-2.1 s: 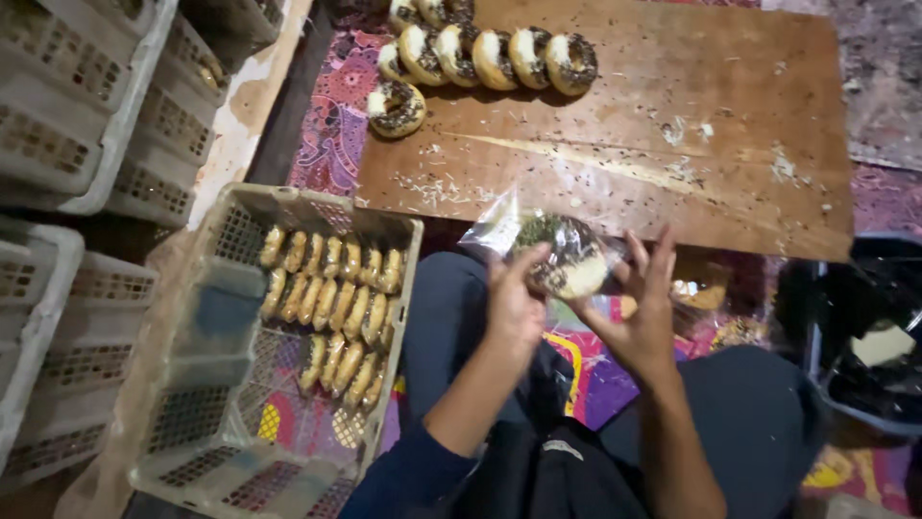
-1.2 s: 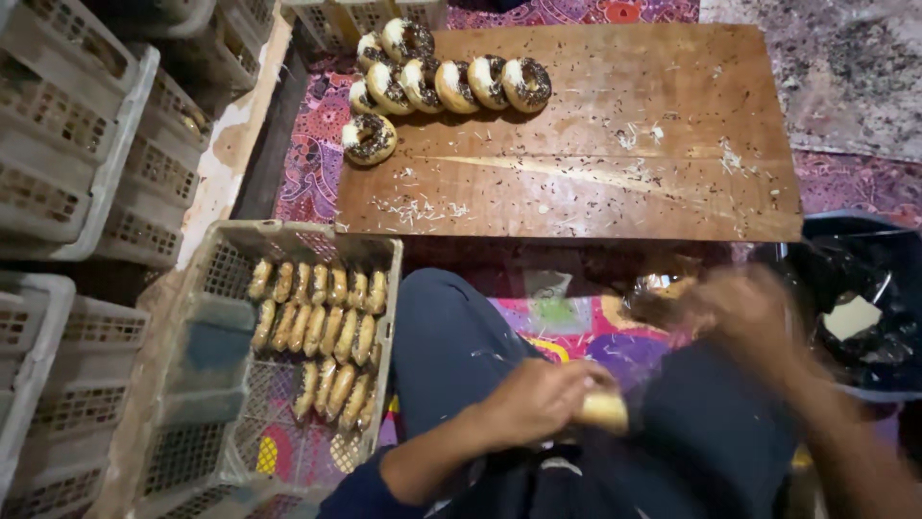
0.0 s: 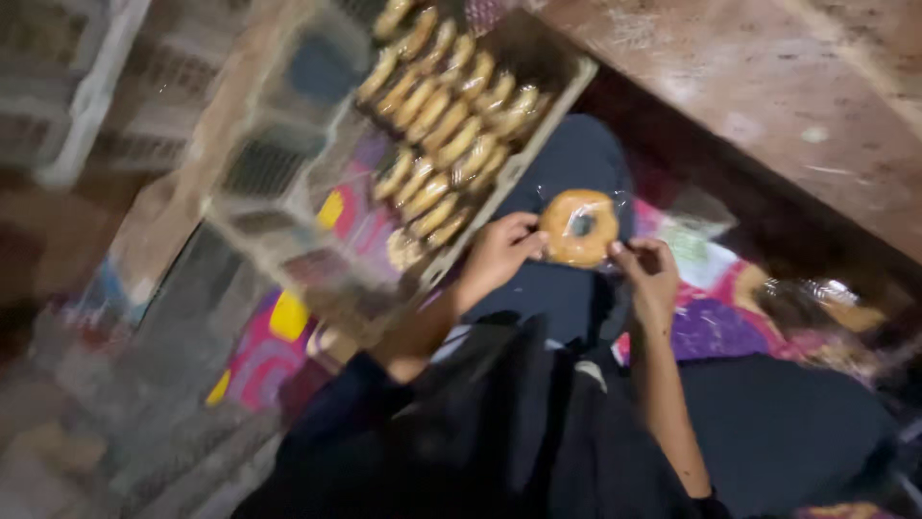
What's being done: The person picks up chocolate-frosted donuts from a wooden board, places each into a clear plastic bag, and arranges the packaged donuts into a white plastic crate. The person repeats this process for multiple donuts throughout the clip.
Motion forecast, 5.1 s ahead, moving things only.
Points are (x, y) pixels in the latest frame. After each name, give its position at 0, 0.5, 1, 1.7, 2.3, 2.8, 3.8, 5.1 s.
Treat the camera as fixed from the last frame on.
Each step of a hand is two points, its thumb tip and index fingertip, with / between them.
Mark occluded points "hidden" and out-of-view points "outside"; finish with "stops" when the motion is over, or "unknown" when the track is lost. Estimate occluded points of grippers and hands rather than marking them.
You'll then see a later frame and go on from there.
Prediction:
chocolate-frosted donut: (579, 228) (841, 315) (814, 287) (338, 125) (367, 132) stops
clear plastic bag: (583, 231) (845, 318) (814, 276) (338, 125) hidden hidden hidden hidden
clear plastic bag: hidden hidden hidden hidden hidden hidden (746, 245) (500, 50)
left hand: (548, 235)/(546, 226) (859, 285)/(813, 292) (773, 286)/(761, 233) (353, 152)/(306, 86) (532, 130)/(526, 93) (660, 223)/(679, 186) (685, 175)/(659, 181) (460, 16)/(497, 3)
right hand: (619, 250)/(631, 245) (873, 319)/(901, 334) (878, 296)/(864, 271) (777, 320)/(777, 299) (777, 324)/(785, 309) (672, 215)/(707, 184) (703, 225)/(743, 223) outside

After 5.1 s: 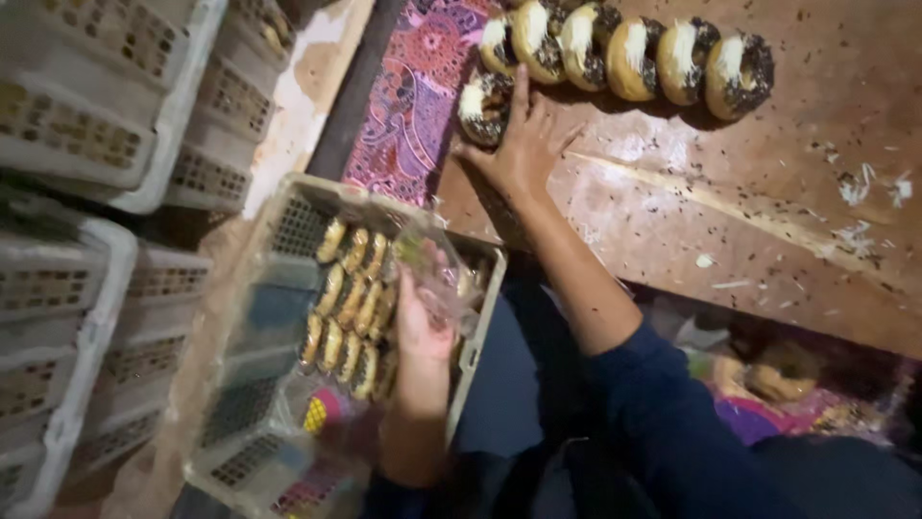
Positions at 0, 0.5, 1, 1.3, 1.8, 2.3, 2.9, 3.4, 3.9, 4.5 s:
chocolate-frosted donut: (487, 110) (596, 189) (650, 341) (736, 375) (736, 361) (737, 449) outside (569, 379) (808, 358) (810, 385)
clear plastic bag: (436, 277) (470, 275) (594, 325) (705, 383) (760, 407) outside outside (571, 389) (806, 362) (808, 388)
left hand: (394, 263)/(422, 242) (431, 263)/(463, 240) (560, 302)/(599, 281) (693, 343)/(680, 315) (725, 361)/(725, 346) outside/(790, 509) (726, 513)/(765, 505) (534, 397)/(527, 393) (684, 371)/(683, 330) (658, 351)/(658, 312)
right hand: (459, 155)/(529, 69) (577, 232)/(668, 166) (642, 397)/(802, 344) (746, 437)/outside (815, 462)/(892, 451) outside outside/(715, 507) (602, 391)/(604, 391) (812, 363)/(827, 359) (667, 334)/(677, 324)

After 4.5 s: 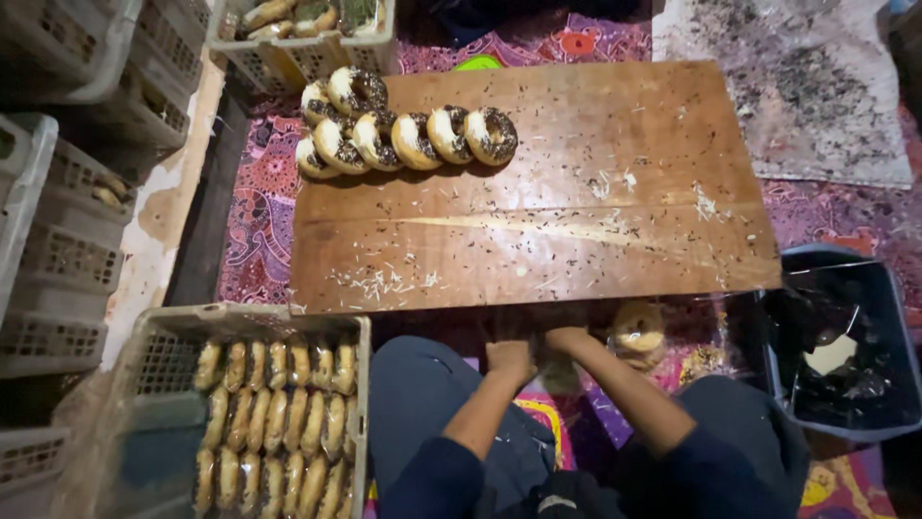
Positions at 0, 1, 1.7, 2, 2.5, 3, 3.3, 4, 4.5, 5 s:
chocolate-frosted donut: (491, 136) (539, 228) (514, 321) (500, 344) (533, 377) (556, 479) outside (431, 415) (574, 356) (645, 333)
clear plastic bag: hidden (399, 383) (459, 315) (458, 322) (527, 359) (558, 460) (513, 445) (430, 418) (567, 359) (645, 336)
left hand: (536, 364)/(527, 332) (380, 367)/(384, 340) (420, 311)/(441, 291) (471, 330)/(489, 318) (501, 372)/(491, 354) (537, 461)/(543, 457) (553, 491)/(561, 477) (405, 453)/(404, 447) (520, 426)/(509, 390) (531, 341)/(533, 302)
right hand: (539, 347)/(547, 337) (545, 246)/(546, 171) (518, 363)/(585, 273) (500, 397)/(574, 306) (555, 387)/(554, 368) (640, 401)/(641, 389) outside/(551, 487) (472, 430)/(473, 423) (589, 358)/(590, 343) (544, 339)/(554, 337)

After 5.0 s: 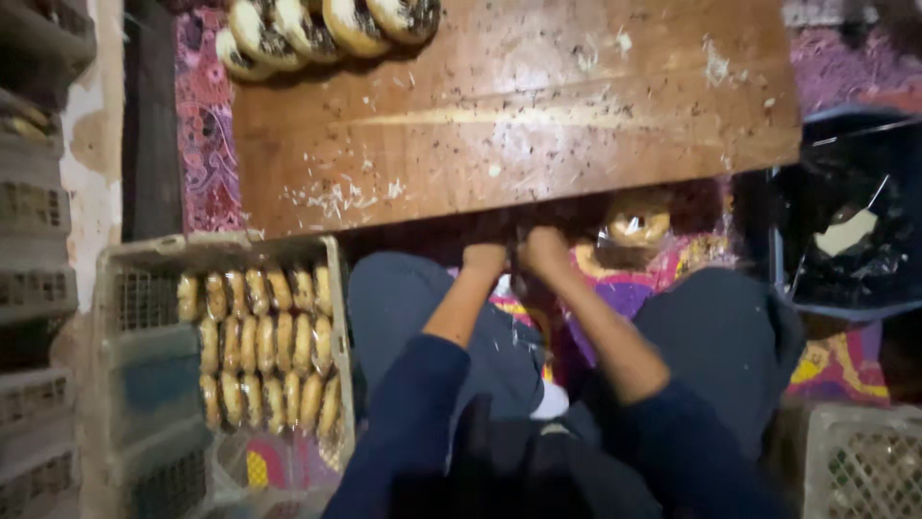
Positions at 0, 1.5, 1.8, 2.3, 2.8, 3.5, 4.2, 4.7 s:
chocolate-frosted donut: (403, 14) (403, 14) (475, 140) (520, 306) (555, 300) (531, 383) (506, 387) (490, 389)
clear plastic bag: hidden (344, 311) (397, 257) (448, 284) (512, 285) (521, 353) (501, 366) (489, 374)
left hand: (512, 255)/(512, 214) (318, 290)/(342, 279) (349, 250)/(376, 220) (452, 273)/(432, 243) (530, 296)/(492, 251) (498, 343)/(506, 323) (553, 484)/(573, 472) (435, 363)/(457, 361)
right hand: (523, 253)/(534, 249) (519, 169)/(563, 83) (454, 179)/(535, 84) (520, 335)/(605, 239) (547, 361)/(648, 266) (558, 333)/(551, 337) (588, 409)/(554, 352) (608, 354)/(551, 334)

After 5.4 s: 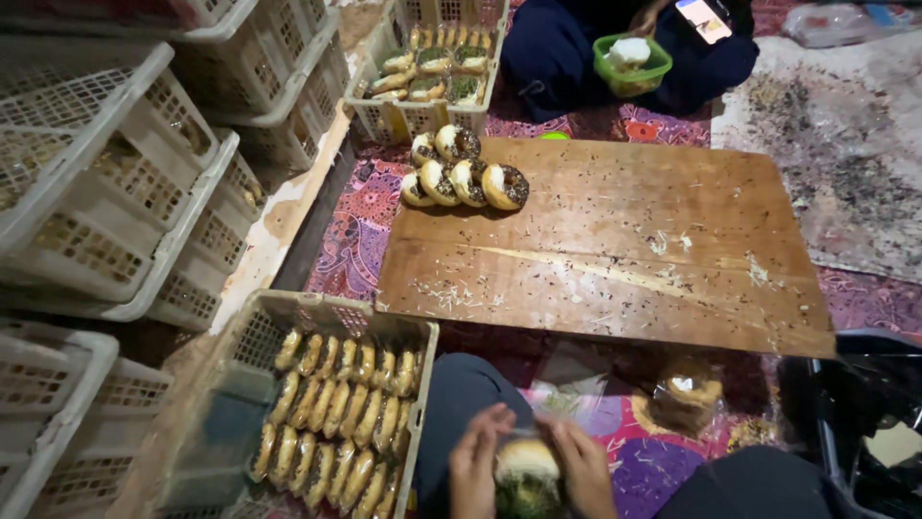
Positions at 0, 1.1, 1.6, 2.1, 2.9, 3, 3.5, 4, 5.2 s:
chocolate-frosted donut: (526, 476) (670, 360) (691, 424) (587, 427) (462, 511) outside outside hidden hidden
clear plastic bag: (526, 476) (670, 363) (691, 424) (588, 417) (463, 506) (447, 517) outside hidden hidden
clear plastic bag: hidden hidden hidden hidden hidden hidden hidden (580, 399) (511, 376)
left hand: (489, 421)/(503, 416) (603, 385)/(600, 368) (693, 412)/(651, 423) (588, 451)/(546, 401) outside/(325, 507) (399, 469)/(364, 442) (580, 367)/(578, 340) (537, 374)/(564, 373) (484, 338)/(505, 334)
right hand: (557, 421)/(541, 416) (677, 369)/(692, 353) (704, 416)/(700, 411) (676, 407)/(644, 386) (738, 420)/(723, 410) (747, 426)/(737, 412) (570, 386)/(579, 359) (577, 449)/(575, 387) (650, 299)/(652, 281)

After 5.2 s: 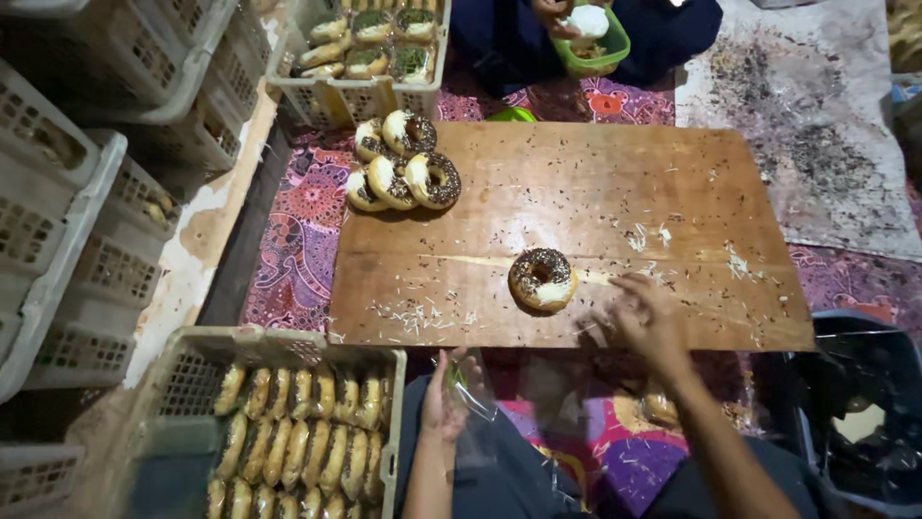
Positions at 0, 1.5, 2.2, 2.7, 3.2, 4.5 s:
small spoon: hidden hidden (620, 66) (609, 68) (594, 72) hidden
left hand: (438, 357)/(461, 351) (449, 356)/(472, 353) (447, 353)/(470, 351) (447, 357)/(470, 354) (448, 356)/(470, 353) (425, 355)/(442, 348)
right hand: (614, 310)/(614, 289) (607, 71)/(615, 67) (629, 80)/(629, 82) (623, 74)/(622, 77) (607, 78)/(604, 84) (684, 464)/(695, 410)

